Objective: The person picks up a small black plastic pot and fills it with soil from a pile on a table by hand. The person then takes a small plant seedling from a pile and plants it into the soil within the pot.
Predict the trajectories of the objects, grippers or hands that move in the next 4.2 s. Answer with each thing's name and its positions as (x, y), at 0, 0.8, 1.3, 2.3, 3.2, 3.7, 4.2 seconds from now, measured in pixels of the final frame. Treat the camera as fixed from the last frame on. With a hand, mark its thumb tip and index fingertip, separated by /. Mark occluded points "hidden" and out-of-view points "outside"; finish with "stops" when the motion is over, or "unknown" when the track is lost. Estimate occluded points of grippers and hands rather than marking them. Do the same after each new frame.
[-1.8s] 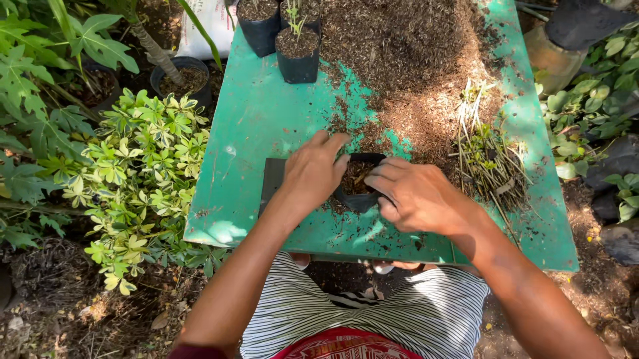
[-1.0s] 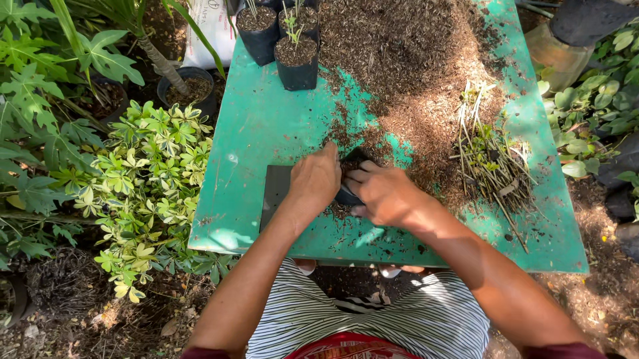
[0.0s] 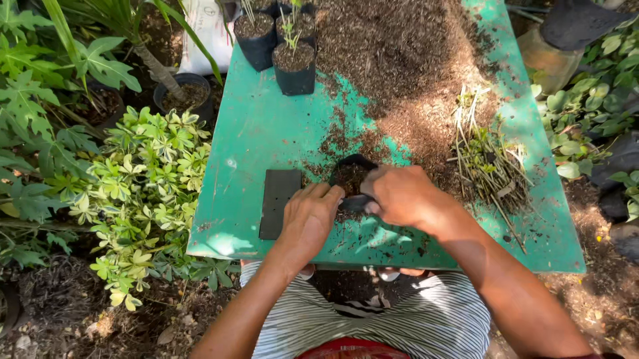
left hand: (340, 200)/(342, 198) (350, 221)/(326, 186) (351, 223)/(333, 188) (364, 219)/(334, 169) (348, 173)/(336, 153) (344, 168)/(338, 172) (346, 158)/(346, 161)
right hand: (367, 210)/(373, 200) (387, 206)/(382, 189) (375, 162)/(364, 157) (382, 194)/(360, 191) (374, 216)/(361, 192) (349, 222)/(348, 193) (336, 215)/(356, 192)

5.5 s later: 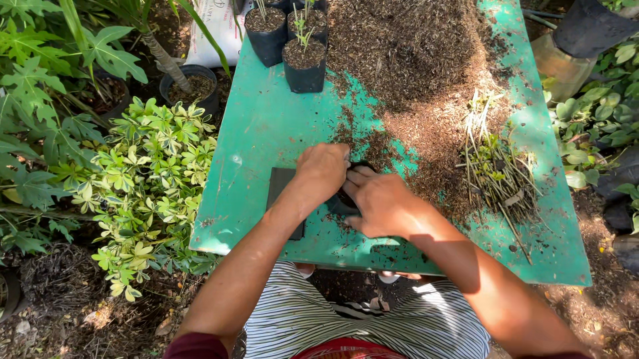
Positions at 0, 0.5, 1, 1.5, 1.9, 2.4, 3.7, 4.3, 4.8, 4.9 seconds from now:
small black plastic pot: (349, 190) (348, 186) (348, 184) (345, 182) (342, 180) (356, 185) (364, 190) (358, 185) stops
left hand: (345, 158)/(343, 162) (341, 158)/(338, 137) (338, 157)/(330, 162) (336, 157)/(332, 147) (333, 187)/(312, 153) (363, 218)/(328, 161) (359, 230)/(331, 189) (354, 226)/(341, 203) (369, 219)/(321, 155) (363, 220)/(326, 148)
right hand: (347, 219)/(343, 183) (372, 216)/(363, 199) (373, 211)/(368, 205) (353, 223)/(356, 202) (355, 225)/(351, 202) (362, 219)/(365, 203) (387, 221)/(387, 203) (349, 209)/(367, 180) (359, 223)/(387, 150) (357, 220)/(381, 147)

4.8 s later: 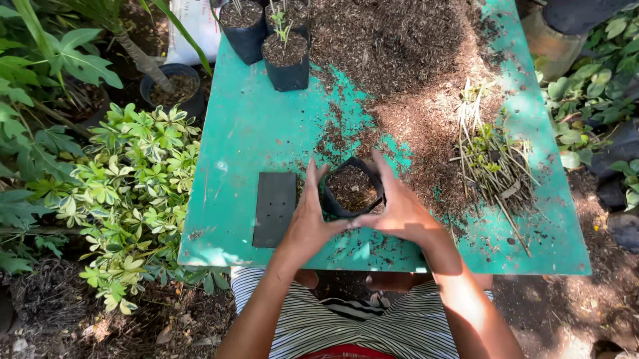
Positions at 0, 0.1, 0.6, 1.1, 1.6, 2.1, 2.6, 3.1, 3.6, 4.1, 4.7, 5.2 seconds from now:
leafy seedling cuttings: hidden hidden hidden hidden hidden hidden (464, 166) (438, 193) (407, 217) (395, 223) (403, 211) (404, 204)
thin bare stem: hidden hidden hidden hidden hidden hidden hidden hidden hidden hidden (512, 190) (477, 213)
left hand: (361, 223)/(307, 158) (355, 224)/(312, 151) (364, 222)/(327, 161) (357, 228)/(323, 175) (347, 231)/(314, 193) (344, 229)/(316, 195) (345, 228)/(320, 197) (438, 227)/(432, 210) (415, 242)/(418, 243) (401, 250)/(404, 250) (415, 239)/(418, 240) (410, 236)/(411, 233)
right hand: (351, 227)/(376, 148) (349, 224)/(370, 145) (350, 224)/(352, 180) (395, 222)/(401, 189) (465, 171)/(472, 165) (478, 171)/(474, 166) (455, 173)/(457, 174) (434, 212)/(432, 213) (438, 220)/(428, 204) (507, 158)/(507, 156) (495, 183)/(490, 179) (461, 200)/(456, 194)

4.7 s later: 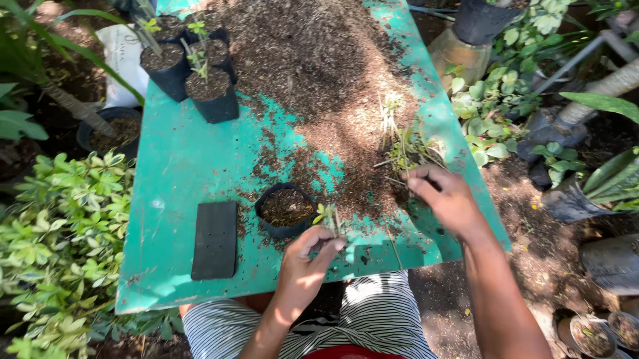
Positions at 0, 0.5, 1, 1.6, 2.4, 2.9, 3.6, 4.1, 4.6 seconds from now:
leafy seedling cuttings: (329, 219) (332, 213) (324, 230) (328, 231) (333, 208) (269, 165) (278, 189) (273, 193) (268, 191)
thin bare stem: (401, 185) (386, 210) (364, 201) stops
small green-leaved seedling: hidden hidden hidden (416, 148) (387, 175) (299, 157) (290, 182) stops
left hand: (341, 244)/(346, 244) (340, 242)/(343, 239) (331, 251)/(337, 250) (334, 252)/(339, 248) (339, 238)/(344, 232) (278, 189)/(276, 184) (283, 203)/(280, 201) (280, 203)/(277, 203) (278, 202)/(275, 198)
right hand: (410, 182)/(407, 179) (388, 202)/(385, 197) (419, 148)/(417, 150) (423, 153)/(425, 158) (388, 185)/(387, 183) (296, 176)/(298, 174) (289, 195)/(289, 200) stops

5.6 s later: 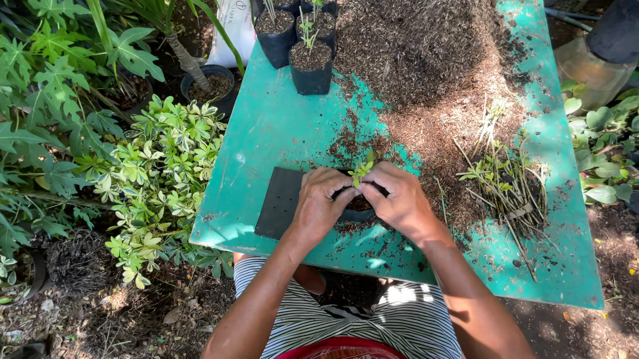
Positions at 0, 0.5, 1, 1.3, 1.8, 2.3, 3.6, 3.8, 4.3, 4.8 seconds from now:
leafy seedling cuttings: (355, 177) (344, 174) (351, 179) (350, 178) (341, 186) (337, 172) (359, 182) (361, 181) (357, 182) (355, 182)
left hand: (356, 188)/(354, 184) (355, 190)/(355, 185) (356, 191)/(352, 188) (354, 189)/(354, 186) (356, 187)/(354, 183) (354, 185)/(359, 178) (361, 190)/(360, 191) (364, 193)/(358, 195) stops
right hand: (364, 184)/(361, 187) (364, 182)/(363, 188) (364, 184)/(362, 186) (364, 187)/(360, 187) (363, 184)/(359, 186) (368, 181)/(364, 182) (407, 129)/(403, 126) (408, 119)/(405, 95) (406, 152)/(405, 142) (426, 145)/(418, 134)

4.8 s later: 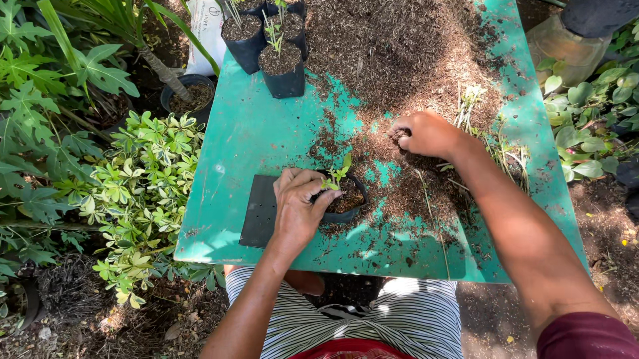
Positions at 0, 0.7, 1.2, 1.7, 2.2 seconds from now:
right hand: (403, 137)/(395, 126) (349, 175)/(336, 165) (366, 186)/(354, 192) (359, 266)/(329, 243) (425, 185)/(424, 175)

